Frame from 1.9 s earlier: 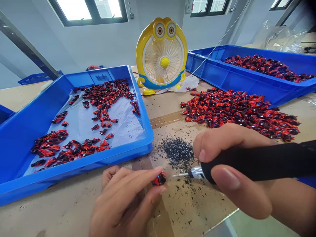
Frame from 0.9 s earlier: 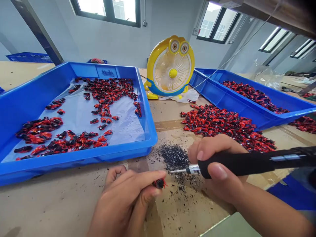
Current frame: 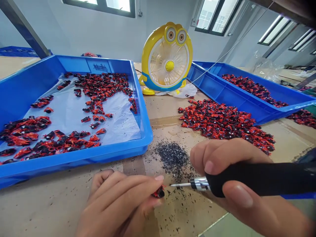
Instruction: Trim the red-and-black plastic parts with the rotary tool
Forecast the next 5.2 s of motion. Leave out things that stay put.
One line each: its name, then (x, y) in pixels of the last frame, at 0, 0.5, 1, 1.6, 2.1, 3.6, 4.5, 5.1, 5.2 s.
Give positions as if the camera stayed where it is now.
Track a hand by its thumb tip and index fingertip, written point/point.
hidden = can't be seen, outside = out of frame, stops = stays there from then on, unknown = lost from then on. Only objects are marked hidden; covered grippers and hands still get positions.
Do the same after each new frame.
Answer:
black rotary tool: (259, 180) (255, 186) (245, 189) (243, 183) (240, 187) (237, 188) (229, 191) (228, 190) (232, 188)
right hand: (221, 181)/(210, 174) (218, 200)/(212, 187) (203, 226)/(200, 192) (211, 194)/(190, 181) (191, 193)/(192, 185) (182, 189)/(188, 185) (185, 203)/(190, 193) (185, 199)/(190, 190) (185, 197)/(191, 188)

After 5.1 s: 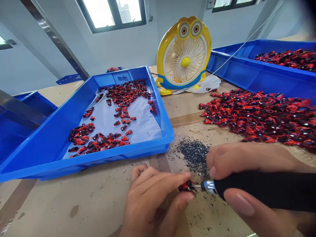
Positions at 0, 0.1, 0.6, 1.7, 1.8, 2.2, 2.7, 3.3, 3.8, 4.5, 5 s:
black rotary tool: (267, 190) (271, 188) hidden hidden (305, 219) (298, 215) (290, 210) (290, 208) (293, 204) (291, 204) (295, 198)

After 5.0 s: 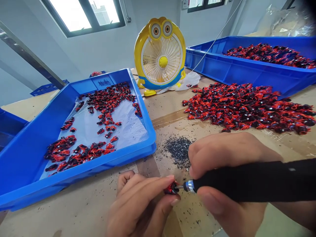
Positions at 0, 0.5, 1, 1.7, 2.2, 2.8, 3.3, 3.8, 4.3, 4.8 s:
black rotary tool: (249, 182) hidden hidden hidden (266, 179) (266, 180) (261, 188) (251, 187) (267, 174) (275, 174)
left hand: (174, 192)/(174, 181) (174, 196)/(174, 181) (168, 187)/(171, 179) (167, 188)/(173, 180) (172, 191)/(173, 184) (171, 192)/(173, 187) (174, 191)/(175, 184) (170, 191)/(173, 184) (172, 191)/(174, 184) (173, 193)/(173, 186)

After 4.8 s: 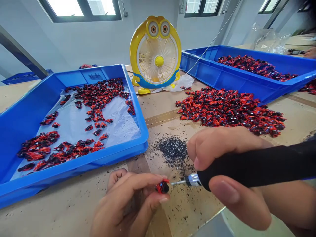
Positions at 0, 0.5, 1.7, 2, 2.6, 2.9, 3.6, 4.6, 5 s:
black rotary tool: (253, 168) (243, 171) (236, 177) (236, 178) (234, 175) (232, 173) (242, 165) (235, 177) (234, 175)
right hand: (199, 185)/(199, 172) (186, 191)/(192, 176) (172, 188)/(185, 186) (175, 192)/(187, 186) (173, 187)/(185, 182) (177, 187)/(183, 180) (207, 184)/(200, 174) (171, 189)/(185, 182) (178, 185)/(189, 181)

